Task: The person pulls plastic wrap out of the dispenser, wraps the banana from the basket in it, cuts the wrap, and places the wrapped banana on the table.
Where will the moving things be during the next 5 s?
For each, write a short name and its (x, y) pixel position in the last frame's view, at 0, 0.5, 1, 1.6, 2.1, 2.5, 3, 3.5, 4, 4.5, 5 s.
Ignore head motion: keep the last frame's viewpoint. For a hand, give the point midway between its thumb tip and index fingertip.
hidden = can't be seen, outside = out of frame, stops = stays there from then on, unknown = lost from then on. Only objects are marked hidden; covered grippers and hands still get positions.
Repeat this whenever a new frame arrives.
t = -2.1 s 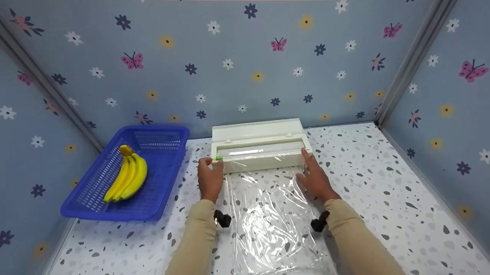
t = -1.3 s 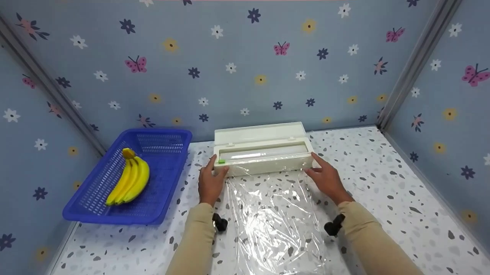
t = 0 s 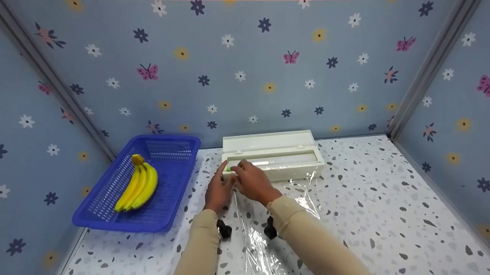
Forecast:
clear plastic wrap sheet: (274, 228) (275, 228) (275, 228) (275, 228) (276, 229) (274, 231) (275, 233) (277, 233) stops
left hand: (224, 164) (224, 163) (224, 164) (224, 163) (222, 163) (224, 169) (222, 173) (231, 197) (236, 221) (233, 219) (211, 210)
right hand: (228, 169) (224, 170) (225, 171) (225, 171) (229, 173) (239, 180) (257, 191) (285, 201) (301, 212) (318, 221) (315, 228)

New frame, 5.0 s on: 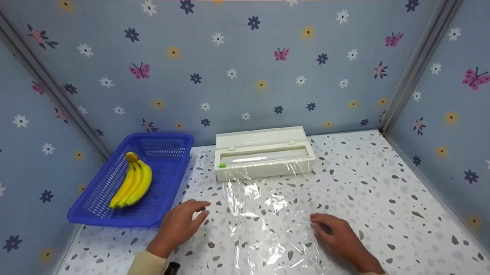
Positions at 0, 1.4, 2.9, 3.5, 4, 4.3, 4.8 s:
bunch of yellow bananas: (134, 183) (139, 177) (140, 179) (145, 178) (151, 179) (151, 179) (153, 183)
left hand: (204, 205) (137, 185) (139, 185) (142, 186) (143, 185) (144, 185) (148, 184)

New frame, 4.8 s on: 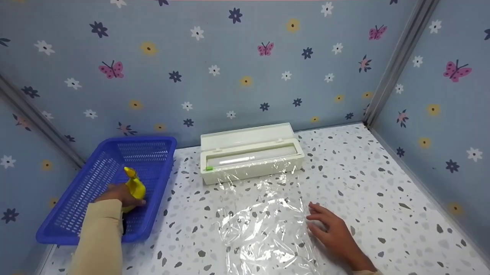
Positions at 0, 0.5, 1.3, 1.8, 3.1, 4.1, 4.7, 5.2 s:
bunch of yellow bananas: (135, 191) (138, 193) (136, 191) (136, 190) (138, 192) (147, 174) (167, 170) (182, 173)

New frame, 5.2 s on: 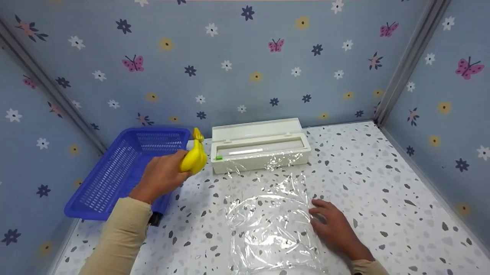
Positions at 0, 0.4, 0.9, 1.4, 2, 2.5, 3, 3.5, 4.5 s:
bunch of yellow bananas: (193, 159) (202, 162) (218, 169) (235, 175) (249, 182) (263, 191) (263, 193) (264, 194) (265, 200)
left hand: (186, 162) (193, 166) (211, 173) (227, 176) (241, 177) (263, 185) (269, 188) (272, 190) (275, 193)

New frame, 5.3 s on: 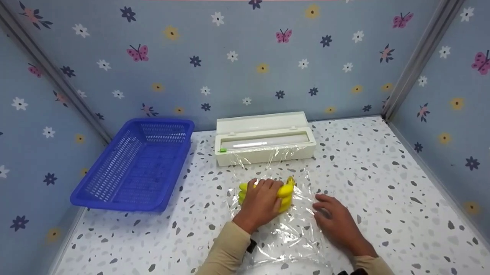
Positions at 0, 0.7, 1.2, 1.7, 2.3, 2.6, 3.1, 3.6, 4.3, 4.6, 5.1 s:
clear plastic wrap sheet: (276, 212) (276, 212) (276, 212) (276, 212) (276, 212) (276, 212) (276, 212) (270, 211) (270, 208) (271, 207) (270, 204)
left hand: (276, 186) (277, 186) (269, 185) (251, 190) (241, 219) (246, 239) (246, 256) (242, 262) (238, 258) (233, 256) (237, 243)
right hand: (308, 206) (308, 206) (308, 206) (308, 206) (308, 205) (302, 214) (283, 246) (286, 259) (290, 239) (291, 235) (295, 230)

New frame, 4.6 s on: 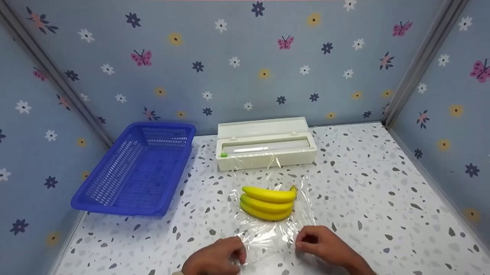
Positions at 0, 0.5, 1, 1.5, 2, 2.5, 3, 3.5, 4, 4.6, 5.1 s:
clear plastic wrap sheet: (272, 212) (272, 209) (271, 204) (270, 199) (269, 191) stops
left hand: (234, 262) (238, 248) (236, 225) (236, 206) (235, 185) (237, 179) (235, 178) (233, 180) stops
right hand: (292, 241) (296, 235) (297, 228) (293, 212) (292, 192) (292, 184) (294, 182) (300, 191) (297, 186) (300, 185) (300, 182)

